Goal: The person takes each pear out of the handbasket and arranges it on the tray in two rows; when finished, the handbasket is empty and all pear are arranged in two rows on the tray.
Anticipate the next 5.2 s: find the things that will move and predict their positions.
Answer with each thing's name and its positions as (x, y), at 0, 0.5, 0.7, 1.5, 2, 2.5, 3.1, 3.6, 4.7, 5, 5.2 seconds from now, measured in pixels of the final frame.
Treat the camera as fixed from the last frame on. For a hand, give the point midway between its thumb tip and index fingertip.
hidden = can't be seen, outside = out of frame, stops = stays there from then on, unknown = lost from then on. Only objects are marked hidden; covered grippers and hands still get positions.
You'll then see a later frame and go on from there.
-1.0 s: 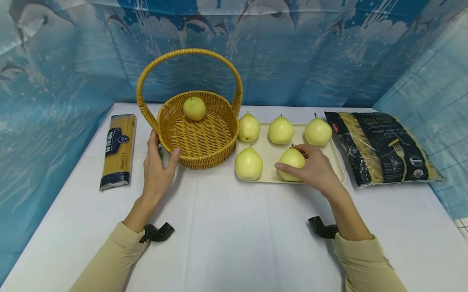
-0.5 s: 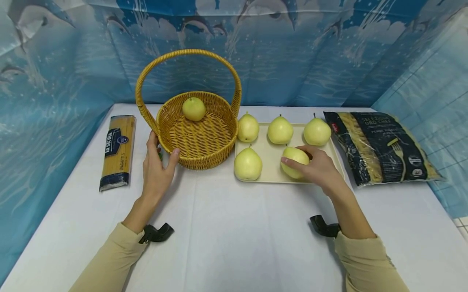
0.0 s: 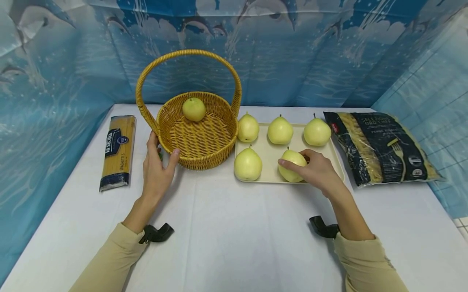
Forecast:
yellow-green pear: (194, 109) (194, 109) (194, 109) (194, 109) (194, 109) (194, 109) (192, 108) (192, 108) (193, 111) (201, 115) (208, 117)
right hand: (297, 158) (295, 157) (295, 157) (290, 141) (235, 127) (210, 109) (198, 100) (198, 104) (200, 105) (209, 109) (216, 111)

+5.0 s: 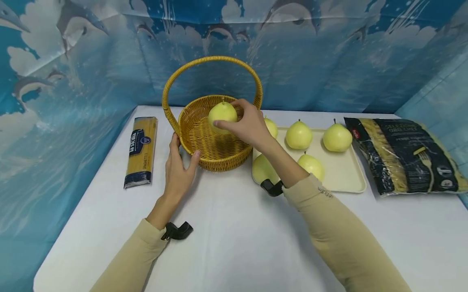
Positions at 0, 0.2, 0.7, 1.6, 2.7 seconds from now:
yellow-green pear: (223, 118) (231, 120) (279, 133) (351, 157) (353, 173)
right hand: (230, 112) (238, 115) (282, 128) (360, 152) (362, 171)

